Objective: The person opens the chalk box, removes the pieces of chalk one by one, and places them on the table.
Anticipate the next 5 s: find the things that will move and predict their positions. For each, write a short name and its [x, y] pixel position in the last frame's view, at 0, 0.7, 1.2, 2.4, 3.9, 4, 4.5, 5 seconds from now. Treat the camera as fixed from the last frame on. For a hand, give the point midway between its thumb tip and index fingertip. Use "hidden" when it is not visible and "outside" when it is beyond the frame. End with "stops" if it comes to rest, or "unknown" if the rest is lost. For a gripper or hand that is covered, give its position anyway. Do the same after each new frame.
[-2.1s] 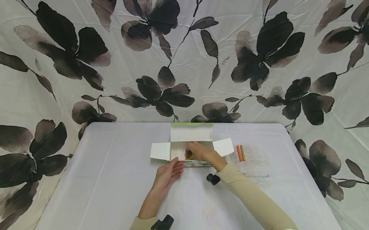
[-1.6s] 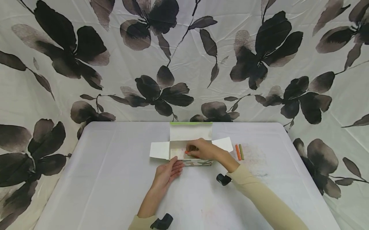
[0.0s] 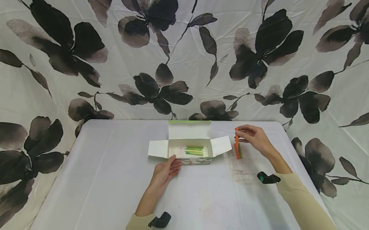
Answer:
orange chalk stick: [237, 139] [246, 150] stops
right hand: [230, 131] [239, 143] [238, 147] [228, 130] [191, 152] stops

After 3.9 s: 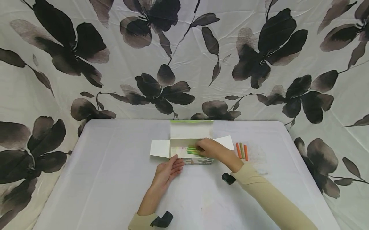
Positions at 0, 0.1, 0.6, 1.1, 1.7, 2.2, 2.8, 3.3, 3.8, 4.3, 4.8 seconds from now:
green chalk stick: [194, 153] [194, 153] [194, 154] [195, 154] [197, 150] [208, 138] [228, 132] [241, 137] [249, 147] [251, 153] [251, 153]
right hand: [192, 152] [193, 152] [193, 153] [193, 153] [195, 151] [205, 141] [224, 135] [236, 139] [243, 149] [245, 154] [245, 149]

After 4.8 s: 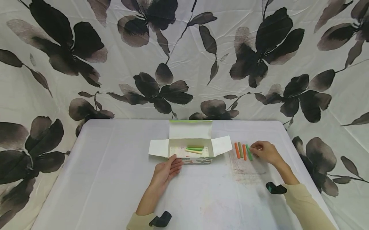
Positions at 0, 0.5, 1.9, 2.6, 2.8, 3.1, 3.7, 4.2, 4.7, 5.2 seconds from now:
pale yellow chalk stick: [193, 151] [193, 151] [193, 151] [191, 151] [191, 151] [191, 153] [195, 144] [211, 135] [229, 132] [242, 136]
right hand: [243, 148] [238, 136] [194, 145] [190, 151] [189, 152] [189, 153] [191, 146] [206, 138] [223, 134] [236, 138]

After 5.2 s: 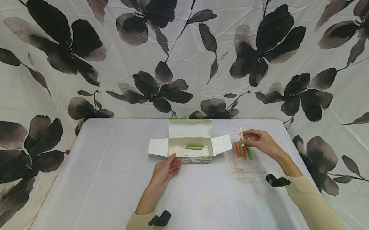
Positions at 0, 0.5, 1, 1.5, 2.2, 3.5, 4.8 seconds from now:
pale yellow chalk stick: [242, 135] [252, 143] [254, 150] [252, 151] stops
right hand: [235, 137] [245, 144] [248, 151] [247, 149] [244, 137] [202, 136] [188, 149]

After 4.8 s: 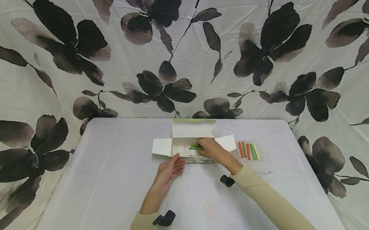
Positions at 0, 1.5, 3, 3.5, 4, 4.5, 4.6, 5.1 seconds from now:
lime green chalk stick: [197, 148] [198, 146] [242, 144] [245, 157] [244, 167] stops
right hand: [192, 149] [194, 147] [237, 143] [240, 155] [238, 166] [238, 164] [238, 160] [237, 143]

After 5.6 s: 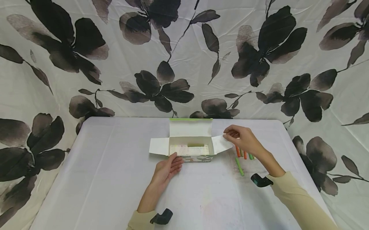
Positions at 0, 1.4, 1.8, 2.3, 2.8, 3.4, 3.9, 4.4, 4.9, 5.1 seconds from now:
red chalk stick: hidden hidden hidden hidden [197, 146] [215, 141] [229, 144] [239, 151] [246, 163] [246, 168]
right hand: [218, 135] [186, 151] [185, 154] [185, 153] [188, 145] [206, 135] [221, 138] [232, 145] [239, 157] [238, 161]

